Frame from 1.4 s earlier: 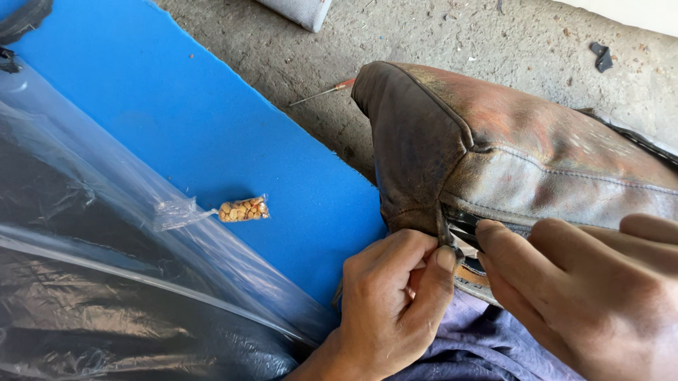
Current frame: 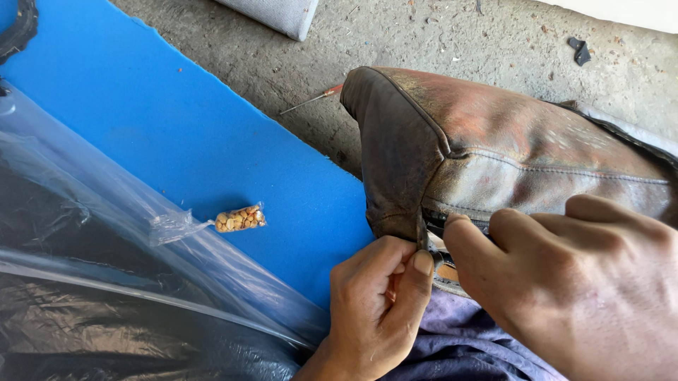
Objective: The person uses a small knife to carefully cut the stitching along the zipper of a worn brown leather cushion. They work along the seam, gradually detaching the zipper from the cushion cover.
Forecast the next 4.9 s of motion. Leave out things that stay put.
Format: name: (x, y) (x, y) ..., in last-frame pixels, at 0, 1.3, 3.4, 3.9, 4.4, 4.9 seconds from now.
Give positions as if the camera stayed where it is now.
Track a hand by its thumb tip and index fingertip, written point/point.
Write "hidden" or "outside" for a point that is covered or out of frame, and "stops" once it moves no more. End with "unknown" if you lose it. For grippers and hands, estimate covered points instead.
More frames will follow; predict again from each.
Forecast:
worn brown leather cushion: (509, 159) (544, 177) hidden (532, 164) (529, 156) (510, 154)
black thread snips: (440, 223) (428, 232) hidden (547, 216) (501, 229) (523, 203)
black zipper strip: (479, 225) (479, 225) (479, 225) (540, 185) (587, 173) (576, 165)
left hand: (429, 253)/(418, 276) (402, 245)/(399, 266) unknown
right hand: (463, 257)/(484, 245) (470, 267)/(464, 248) unknown

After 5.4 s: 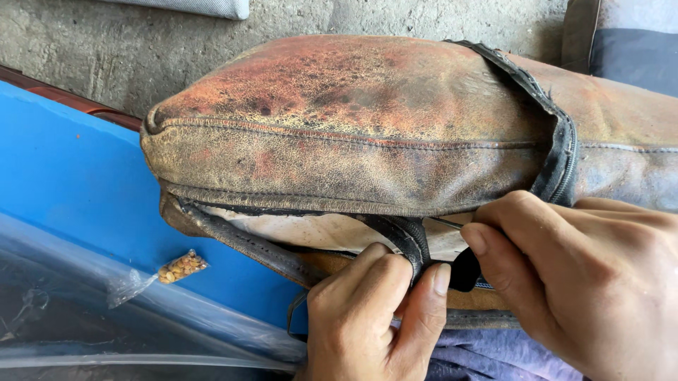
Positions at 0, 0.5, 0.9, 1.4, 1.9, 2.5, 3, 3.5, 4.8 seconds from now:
worn brown leather cushion: (403, 159) (400, 161) (403, 160) (421, 153) (435, 155) (397, 140) (373, 135) (355, 129) (381, 148)
black thread snips: (450, 223) (447, 228) (447, 228) (447, 232) (499, 255) (440, 197) (442, 176) (451, 167) (409, 189)
black zipper strip: (411, 241) (408, 248) (408, 249) (394, 253) (389, 240) (400, 214) (421, 214) (404, 226) (399, 243)
left hand: (437, 275)/(418, 283) (436, 281)/(400, 313) (430, 286)/(401, 314) (409, 291)/(380, 324) (410, 284)/(387, 299) (427, 264)/(397, 282) (433, 263)/(406, 280) (416, 293)/(377, 323) (403, 325)/(363, 349)
right hand: (480, 232)/(494, 233) (470, 241)/(479, 236) (473, 242)/(487, 243) (469, 254)/(493, 248) (485, 291)/(497, 224) (462, 205)/(448, 216) (473, 181)/(471, 195) (471, 185)/(478, 191) (423, 195)/(433, 207)

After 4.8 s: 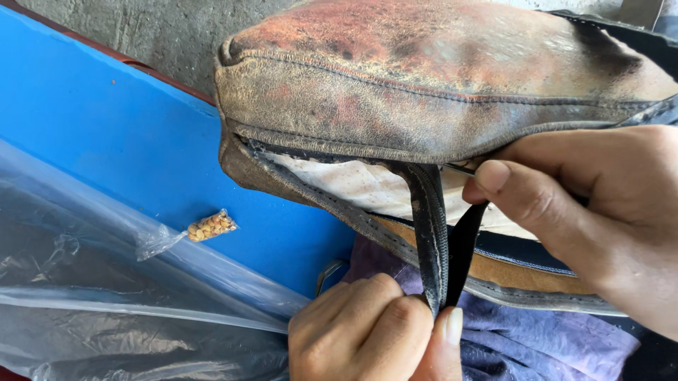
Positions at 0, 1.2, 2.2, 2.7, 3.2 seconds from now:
worn brown leather cushion: (445, 116) (454, 124) (466, 115) (469, 109) (468, 110)
black thread snips: (462, 169) (440, 171) (435, 168) (437, 162) (418, 160)
black zipper strip: (430, 233) (396, 245) (389, 262) (393, 264) (377, 267)
left hand: (455, 315)/(407, 336) (402, 333)/(361, 355) (388, 360)/(342, 377) (397, 368)/(345, 378) (379, 380)/outside
right hand: (482, 176)/(484, 194) (454, 185)/(466, 213) (453, 180)/(464, 204) (454, 177)/(460, 200) (434, 174)/(439, 188)

